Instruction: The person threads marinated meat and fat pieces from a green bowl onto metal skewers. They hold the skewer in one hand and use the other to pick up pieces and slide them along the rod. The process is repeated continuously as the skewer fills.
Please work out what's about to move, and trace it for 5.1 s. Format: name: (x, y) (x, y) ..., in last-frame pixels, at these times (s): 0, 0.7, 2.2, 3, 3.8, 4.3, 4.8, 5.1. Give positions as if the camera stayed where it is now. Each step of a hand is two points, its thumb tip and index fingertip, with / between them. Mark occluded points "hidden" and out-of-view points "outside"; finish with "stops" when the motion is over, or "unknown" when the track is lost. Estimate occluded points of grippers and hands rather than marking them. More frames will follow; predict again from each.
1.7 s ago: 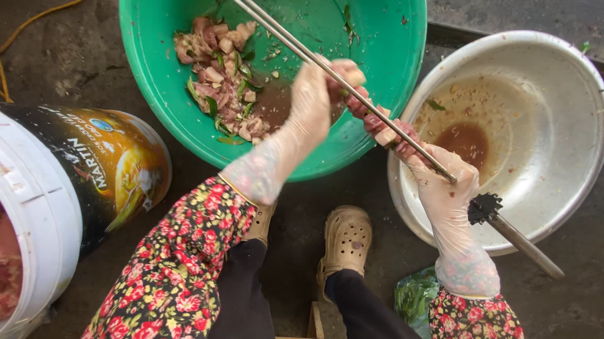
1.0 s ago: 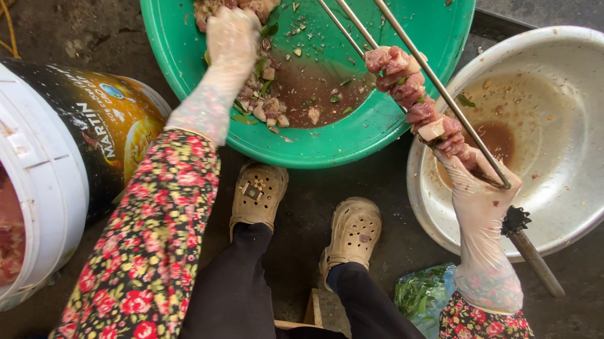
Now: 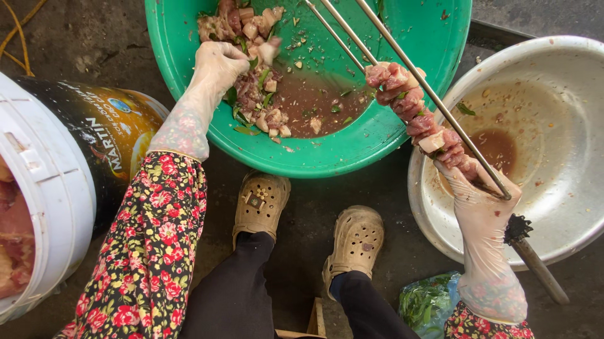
metal pronged skewer with handle: (423, 124) (427, 124) (423, 128) (417, 127) (413, 140) (410, 142) (405, 142) (392, 119)
pork chunk with white fat: (391, 75) (395, 72) (391, 80) (391, 84) (389, 103) (388, 107) (382, 106) (368, 73)
dark pink meat chunk: hidden hidden (244, 89) (223, 4) outside outside outside (352, 64)
left hand: (245, 66)/(243, 63) (249, 76)/(249, 74) (244, 100)/(241, 89) (211, 1)/outside outside outside outside (347, 69)/(364, 44)
right hand: (446, 164)/(455, 162) (448, 162)/(459, 157) (447, 167)/(458, 164) (447, 168)/(458, 165) (452, 173)/(463, 161) (448, 175)/(457, 165) (442, 174)/(456, 169) (417, 156)/(428, 151)

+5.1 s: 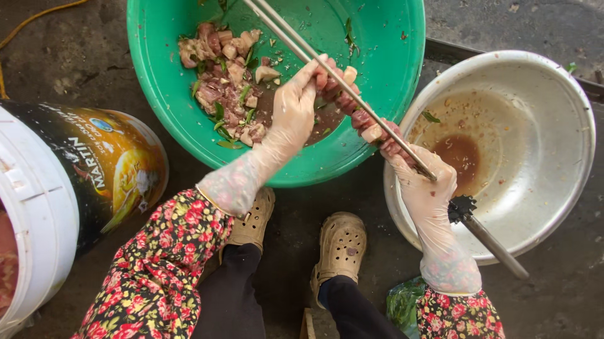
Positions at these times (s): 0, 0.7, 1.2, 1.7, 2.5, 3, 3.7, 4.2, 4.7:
metal pronged skewer with handle: (366, 122) (370, 106) (363, 119) (413, 117) (368, 72) (357, 83) (353, 74) (380, 95) (390, 101)
dark pink meat chunk: (326, 73) (328, 58) (328, 73) (356, 64) (346, 51) (337, 68) (335, 57) (351, 59) (356, 65)
pink lean meat chunk: hidden hidden (249, 58) outside outside hidden hidden (321, 29) (321, 33)
left hand: (321, 78)/(335, 55) (214, 89)/(216, 90) (247, 54)/(259, 50) (257, 15)/outside outside unknown
right hand: (391, 156)/(401, 150) (398, 146)/(402, 144) (369, 139)/(380, 138) (418, 137)/(434, 132) (404, 120)/(413, 116) (399, 124)/(411, 123) (400, 122)/(408, 119) (410, 130)/(423, 124) (418, 133)/(431, 128)

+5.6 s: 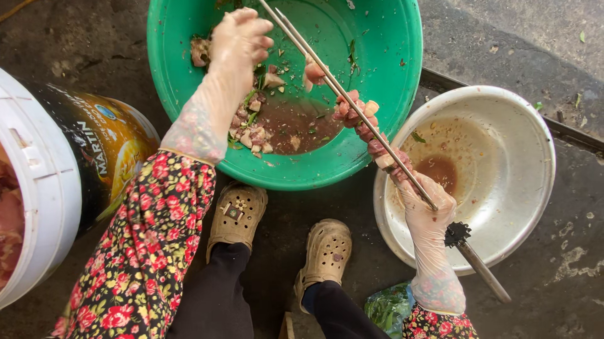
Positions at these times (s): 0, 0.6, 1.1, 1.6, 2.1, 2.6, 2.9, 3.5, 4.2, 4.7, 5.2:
metal pronged skewer with handle: (376, 146) (381, 145) (382, 143) (381, 146) (384, 147) (383, 146) (385, 150) (385, 155) (391, 154) (397, 153) (394, 158)
aluminium basin: (464, 180) (464, 180) (464, 180) (464, 180) (464, 180) (464, 180) (464, 180) (464, 180) (470, 189) (455, 189) (451, 198)
dark pink meat chunk: (347, 107) (351, 105) (351, 102) (349, 104) (351, 107) (351, 102) (355, 104) (351, 112) (354, 111) (361, 111) (360, 115)
pink lean meat chunk: (314, 73) (320, 71) (320, 67) (318, 66) (320, 69) (319, 75) (319, 77) (318, 82) (321, 85) (328, 83) (329, 83)
small pale fat piece: hidden (314, 58) (313, 51) (304, 45) (311, 54) hidden hidden hidden hidden hidden (319, 69)
left hand: (268, 25)/(260, 11) (308, 74)/(313, 44) (262, 17)/(265, 22) (237, 17)/(231, 1) (255, 104)/(243, 94) (238, 95)/(239, 89) (275, 138)/(281, 138) (271, 121)/(274, 110) (376, 206)/(379, 196) (360, 194)/(358, 191) (273, 116)/(277, 115)
right hand: (401, 178)/(412, 174) (402, 178)/(412, 172) (402, 176)/(411, 171) (404, 179)/(413, 172) (406, 177)/(414, 172) (402, 178)/(411, 184) (402, 183)/(411, 184) (406, 188)/(414, 185) (411, 186)/(422, 186) (419, 185)/(427, 183) (417, 191)/(427, 187)

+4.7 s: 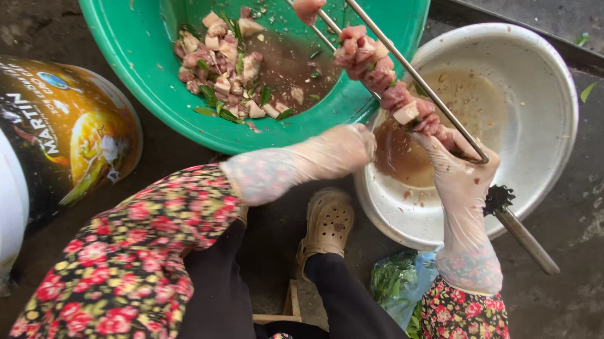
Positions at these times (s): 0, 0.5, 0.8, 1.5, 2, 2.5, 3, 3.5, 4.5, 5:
metal pronged skewer with handle: (396, 97) (394, 103) (401, 99) (390, 111) (390, 119) (389, 123) (390, 124) (393, 121) (392, 131) (387, 133)
dark pink meat chunk: (351, 45) (351, 51) (360, 47) (347, 69) (350, 85) (349, 89) (351, 89) (356, 84) (352, 94) (348, 96)
pink lean meat chunk: (308, 8) (309, 9) outside (303, 35) (305, 53) (305, 60) (306, 59) (315, 45) (309, 62) (304, 62)
small pale fat piece: hidden outside outside (285, 18) (289, 37) (290, 45) (291, 44) (300, 29) (294, 47) (287, 47)
pink meat strip with fat: hidden hidden (241, 59) (201, 31) outside outside outside outside outside outside
left hand: (356, 148)/(355, 145) (255, 63)/(260, 62) (244, 68)/(250, 57) (207, 19)/(209, 11) outside outside outside outside outside outside
right hand: (422, 135)/(433, 131) (421, 142)/(433, 137) (423, 141)/(434, 137) (426, 148)/(437, 139) (429, 154)/(440, 142) (429, 157)/(439, 145) (429, 159)/(440, 146) (425, 158)/(437, 148) (429, 164)/(439, 151) (427, 167)/(438, 157)

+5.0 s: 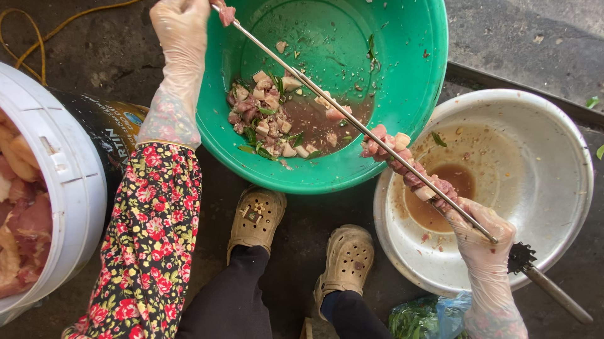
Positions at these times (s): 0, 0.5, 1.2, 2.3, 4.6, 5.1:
metal pronged skewer with handle: (410, 176) (414, 177) (424, 176) (413, 172) (425, 170) (431, 165)
dark pink meat chunk: (375, 142) (379, 138) (387, 138) (378, 136) (391, 132) (396, 122)
pink lean meat chunk: (337, 112) (343, 106) (353, 104) (342, 103) (358, 98) (364, 85)
small pale fat piece: (324, 100) (332, 93) (340, 86) (332, 90) (348, 85) hidden
pink meat strip with fat: (226, 15) (270, 41) (322, 70) (312, 68) (328, 64) (354, 71)
small pink meat chunk: hidden hidden (252, 98) (265, 27) (316, 55) (344, 58)
right hand: (449, 210)/(459, 201) (448, 207)/(457, 202) (451, 209)/(462, 206) (445, 204)/(454, 194) (455, 204)/(465, 200) (457, 199)/(467, 201)

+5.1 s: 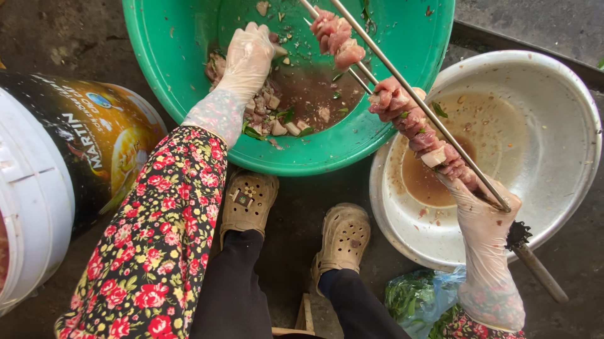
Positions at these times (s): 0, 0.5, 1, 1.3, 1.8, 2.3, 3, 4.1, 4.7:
metal pronged skewer with handle: (423, 141) (420, 142) (416, 150) (417, 151) (413, 153) (408, 156) (417, 137) (415, 148) (412, 150)
dark pink meat chunk: (385, 96) (383, 96) (376, 113) (376, 113) (376, 120) (370, 120) (380, 92) (378, 112) (376, 118)
pink lean meat chunk: (349, 55) (347, 58) (338, 77) (338, 77) (336, 86) (330, 85) (345, 53) (342, 76) (342, 84)
pink meat strip with fat: (338, 40) (336, 43) (324, 64) (325, 64) (324, 75) (318, 73) (337, 38) (331, 64) (329, 71)
small pink meat chunk: (326, 24) (325, 32) (313, 51) (313, 51) (314, 64) (308, 62) (329, 29) (322, 56) (321, 65)
pink meat chunk with leaf: hidden hidden (222, 68) (222, 77) outside outside (317, 22) (312, 49) (311, 59)
small meat piece with herbs: hidden hidden hidden hidden hidden hidden (233, 75) (207, 8) outside
left hand: (277, 51)/(273, 48) (236, 96)/(237, 93) (226, 78)/(225, 65) (225, 81)/(223, 75) outside unknown
right hand: (449, 177)/(460, 178) (444, 175)/(453, 176) (446, 182)/(457, 181) (448, 183)/(458, 180) (450, 186)/(459, 179) (442, 188)/(451, 180) (441, 174)/(449, 174) (446, 184)/(458, 181) (447, 185)/(457, 182)

